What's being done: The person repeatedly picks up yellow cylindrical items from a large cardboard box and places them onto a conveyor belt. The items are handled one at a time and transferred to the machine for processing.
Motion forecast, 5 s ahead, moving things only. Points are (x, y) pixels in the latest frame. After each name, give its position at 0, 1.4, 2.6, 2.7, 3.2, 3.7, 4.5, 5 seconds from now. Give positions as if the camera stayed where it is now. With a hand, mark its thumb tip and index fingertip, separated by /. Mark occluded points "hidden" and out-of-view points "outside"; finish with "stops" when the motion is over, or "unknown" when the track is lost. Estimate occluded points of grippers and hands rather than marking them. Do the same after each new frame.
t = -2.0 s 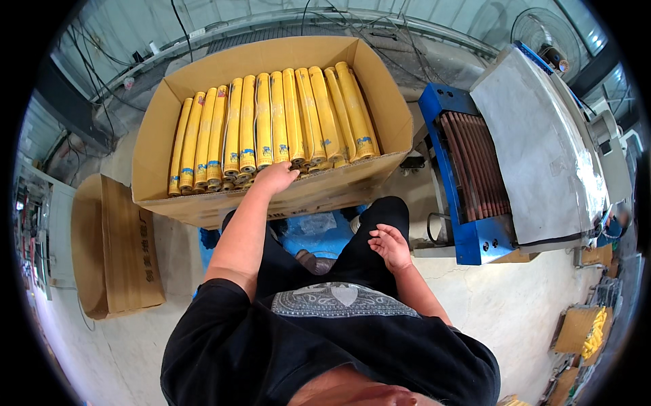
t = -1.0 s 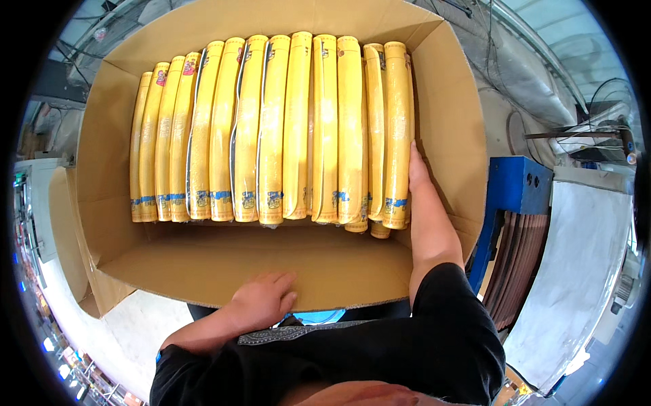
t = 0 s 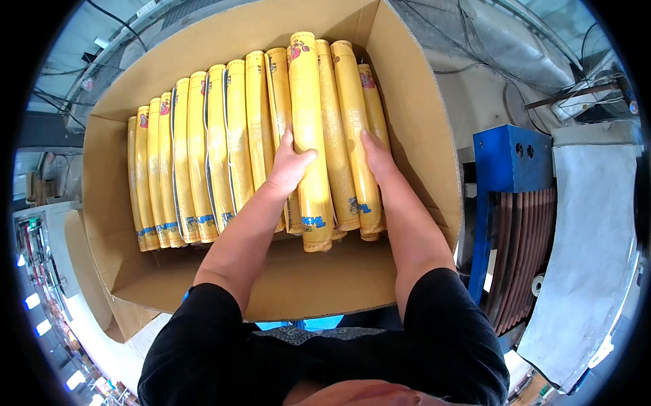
yellow wrapped roll: (355, 137) (390, 126) stops
yellow wrapped roll: hidden (495, 299) (413, 275) (403, 274) (309, 302) (186, 314) (327, 106) (338, 135)
yellow wrapped roll: hidden hidden (535, 262) (535, 262) (514, 286) (442, 350) (392, 364) (311, 352)
left hand: (317, 152)/(298, 124) (373, 220)/(387, 217) (417, 322)/(435, 270) (407, 329)/(437, 283) (291, 383)/(313, 350) (204, 401)/(183, 363) (373, 163)/(329, 116) (299, 349)/(308, 301)
right hand: (363, 133)/(362, 130) (488, 331)/(481, 289) (325, 348)/(332, 327) (316, 357)/(323, 329) (512, 275)/(499, 255) (400, 350)/(399, 330) (320, 380)/(317, 363) (436, 315)/(416, 284)

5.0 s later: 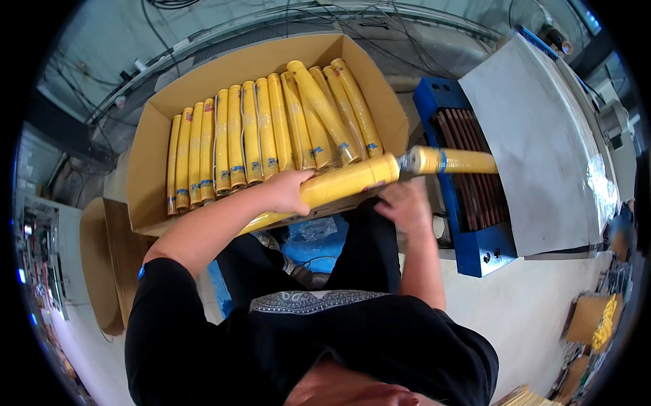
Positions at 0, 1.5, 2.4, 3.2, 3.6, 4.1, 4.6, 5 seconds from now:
yellow wrapped roll: (313, 192) (307, 111) (308, 113) hidden hidden hidden hidden (307, 122)
yellow wrapped roll: (460, 161) (340, 85) (336, 99) hidden hidden hidden hidden (344, 113)
left hand: (305, 212)/(312, 176) (321, 119)/(296, 109) (313, 146)/(300, 133) (249, 200)/(233, 197) (251, 199)/(235, 190) (247, 192)/(230, 184) (240, 221)/(225, 215) (233, 221)/(221, 216)
right hand: (409, 184)/(392, 181) (352, 135)/(363, 131) (345, 168)/(351, 161) (297, 173)/(304, 171) (252, 197)/(258, 195) (270, 183)/(274, 185) (448, 190)/(444, 190) (455, 201)/(438, 196)

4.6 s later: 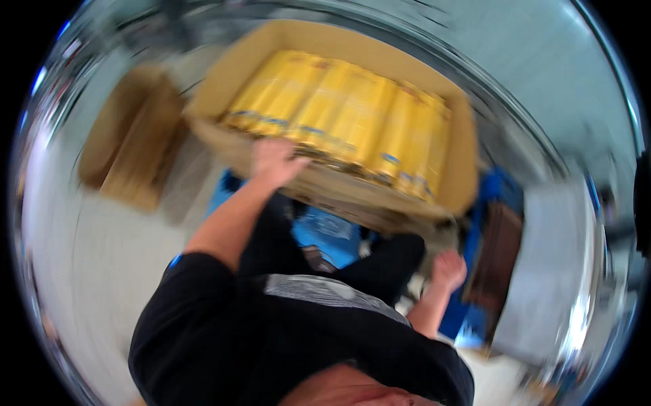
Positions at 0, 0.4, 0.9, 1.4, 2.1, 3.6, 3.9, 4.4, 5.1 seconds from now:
yellow wrapped roll: hidden hidden (499, 284) (499, 284) (411, 210) (376, 123) stops
left hand: (297, 165)/(287, 151) (288, 161)/(280, 150) (285, 160)/(279, 148) (285, 158)/(279, 147) (398, 245)/(395, 221) (336, 159)/(328, 159) (336, 167)/(326, 166) stops
right hand: (460, 255)/(458, 254) (464, 265)/(450, 255) (447, 265)/(441, 255) (482, 290)/(472, 268) (354, 267)/(353, 248) (405, 250)/(386, 242) stops

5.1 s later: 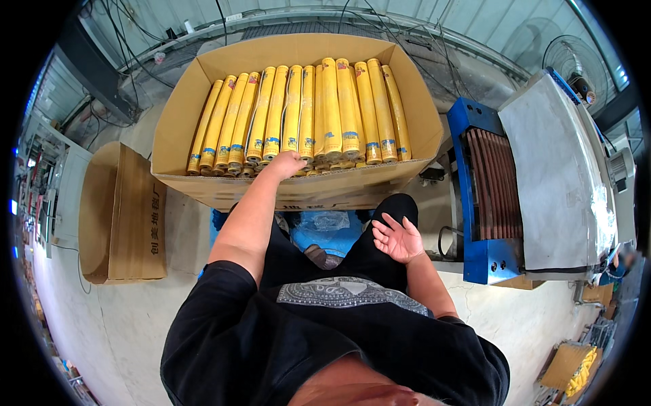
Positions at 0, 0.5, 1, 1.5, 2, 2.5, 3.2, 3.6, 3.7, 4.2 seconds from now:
yellow wrapped roll: hidden hidden hidden (507, 208) (507, 208) (507, 208) (404, 184) (321, 101) (315, 88) (319, 99)
left hand: (305, 162)/(296, 165) (305, 164)/(297, 162) (304, 162)/(296, 164) (305, 162)/(298, 161) (304, 162)/(297, 165) (304, 161)/(296, 165) (383, 216)/(374, 187) (324, 130)/(314, 125) (316, 110)/(307, 107) (323, 163)/(304, 133)

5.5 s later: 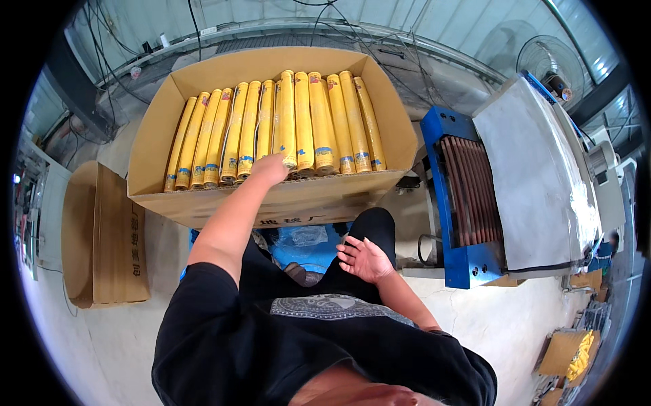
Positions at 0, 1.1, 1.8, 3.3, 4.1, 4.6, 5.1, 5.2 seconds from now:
yellow wrapped roll: hidden hidden (488, 214) (366, 199) (269, 111) (269, 116) stops
left hand: (287, 172)/(281, 167) (290, 185)/(280, 179) (290, 184)/(280, 176) (364, 225)/(354, 199) (278, 133)/(260, 118) (271, 175)/(274, 146) (280, 174)/(281, 160) (282, 176)/(280, 165)
right hand: (366, 238)/(347, 239) (363, 236)/(345, 237) (364, 236)/(346, 237) (318, 259)/(309, 240) (364, 267)/(361, 257) (370, 252)/(363, 246) stops

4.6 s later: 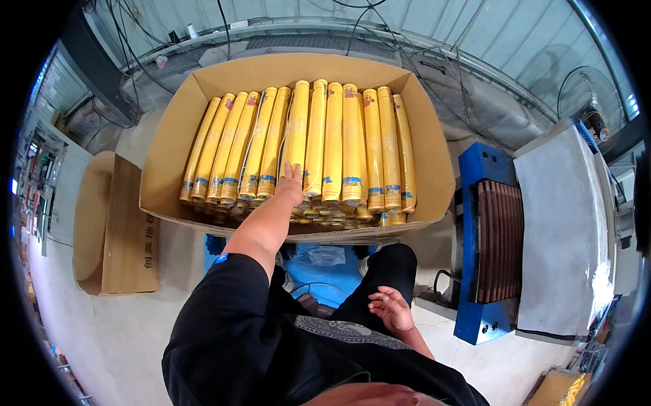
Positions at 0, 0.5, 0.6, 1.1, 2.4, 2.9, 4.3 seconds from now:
left hand: (294, 196)/(301, 165) (305, 198)/(307, 182) (306, 202)/(305, 188) (293, 215)/(289, 206) (284, 212)/(282, 205) (277, 203)/(277, 195) (278, 206)/(279, 195)
right hand: (386, 297)/(381, 289) (389, 295)/(384, 288) (388, 295)/(383, 287) (390, 293)/(383, 285) (409, 286)/(389, 281) stops

